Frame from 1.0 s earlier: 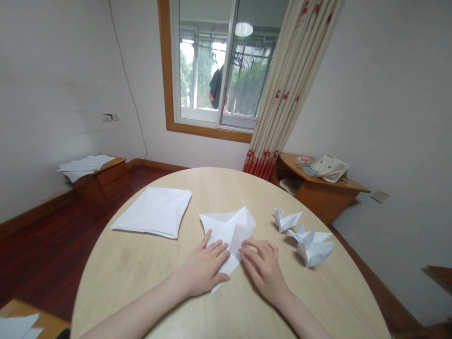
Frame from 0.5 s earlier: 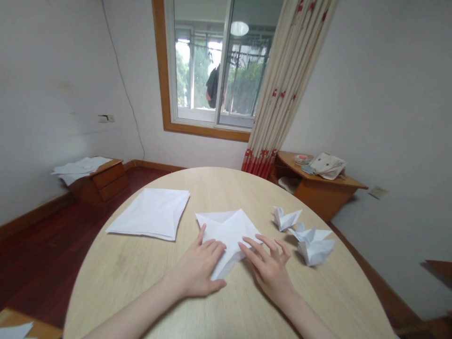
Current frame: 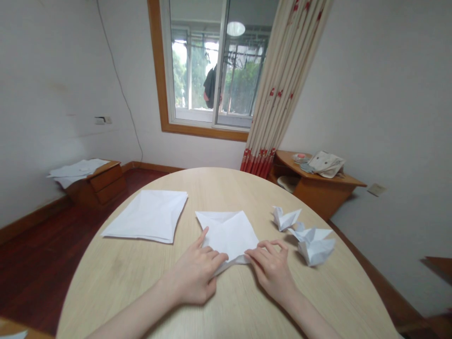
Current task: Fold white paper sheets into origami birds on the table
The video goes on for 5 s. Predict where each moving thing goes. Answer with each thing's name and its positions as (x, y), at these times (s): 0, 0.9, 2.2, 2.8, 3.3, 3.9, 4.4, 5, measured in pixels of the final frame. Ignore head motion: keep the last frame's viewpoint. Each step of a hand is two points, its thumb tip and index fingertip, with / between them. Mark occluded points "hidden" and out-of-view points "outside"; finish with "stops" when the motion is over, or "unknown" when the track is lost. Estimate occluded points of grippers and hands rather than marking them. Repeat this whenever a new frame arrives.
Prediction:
left hand: (215, 278)/(227, 264) (218, 254)/(225, 228) (220, 253)/(210, 216) (219, 254)/(210, 215) (217, 252)/(208, 211) (219, 249)/(210, 211) stops
right hand: (252, 251)/(245, 256) (240, 260)/(243, 271) (235, 260)/(237, 266) (235, 259)/(237, 267) (235, 264)/(230, 268) (237, 272)/(216, 263) (249, 282)/(225, 273) (252, 296)/(242, 298)

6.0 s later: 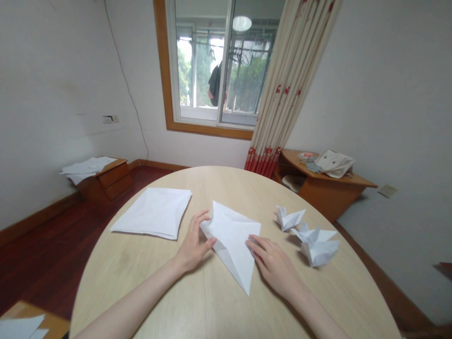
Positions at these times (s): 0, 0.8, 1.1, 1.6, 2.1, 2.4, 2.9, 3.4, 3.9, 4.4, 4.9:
creased white paper sheet: (230, 240) (228, 240) (227, 244) (229, 247) (229, 246) (229, 246) (229, 246) (230, 249) (232, 258) (231, 265) (230, 269)
left hand: (216, 236)/(211, 220) (206, 223)/(207, 223) (205, 226)/(205, 221) (207, 236)/(208, 216) (203, 239)/(207, 213) (202, 238)/(200, 201) (202, 239)/(196, 200) (210, 230)/(212, 222) (197, 216)/(215, 223) (217, 239)/(224, 248) (222, 264)/(227, 263)
right hand: (256, 252)/(245, 245) (254, 253)/(245, 245) (254, 256)/(247, 250) (255, 254)/(250, 252) (258, 246)/(259, 226) (256, 246)/(255, 231) (258, 245)/(256, 227) (264, 238)/(269, 216) (291, 235)/(266, 233) (256, 253)/(251, 262) (243, 270)/(234, 266)

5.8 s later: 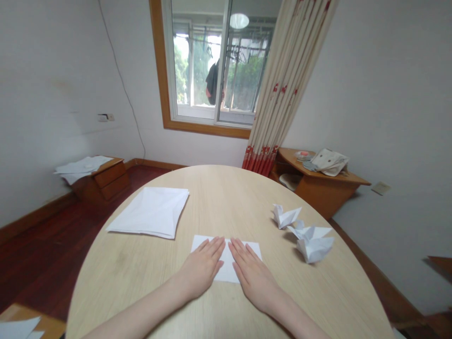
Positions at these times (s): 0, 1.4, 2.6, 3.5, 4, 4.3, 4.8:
left hand: (222, 261)/(228, 244) (220, 261)/(222, 240) (215, 283)/(225, 241) (217, 286)/(229, 243) (207, 273)/(226, 246) (207, 253)/(224, 246) (209, 235)/(217, 222)
right hand: (233, 264)/(226, 245) (232, 266)/(239, 243) (230, 285)/(230, 248) (232, 279)/(232, 248) (236, 273)/(233, 251) (239, 282)/(233, 249) (257, 257)/(245, 238)

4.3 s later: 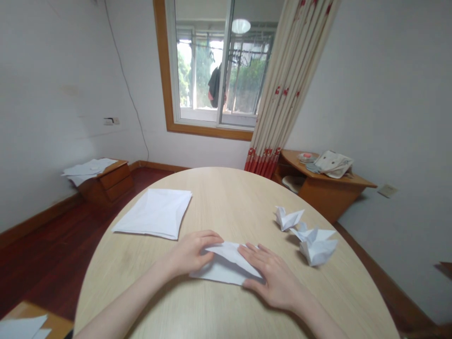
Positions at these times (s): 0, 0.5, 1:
left hand: (209, 253)/(226, 248) (212, 236)/(219, 223) (206, 230)/(213, 211)
right hand: (242, 283)/(235, 250) (259, 258)/(247, 240) (264, 252)/(253, 232)

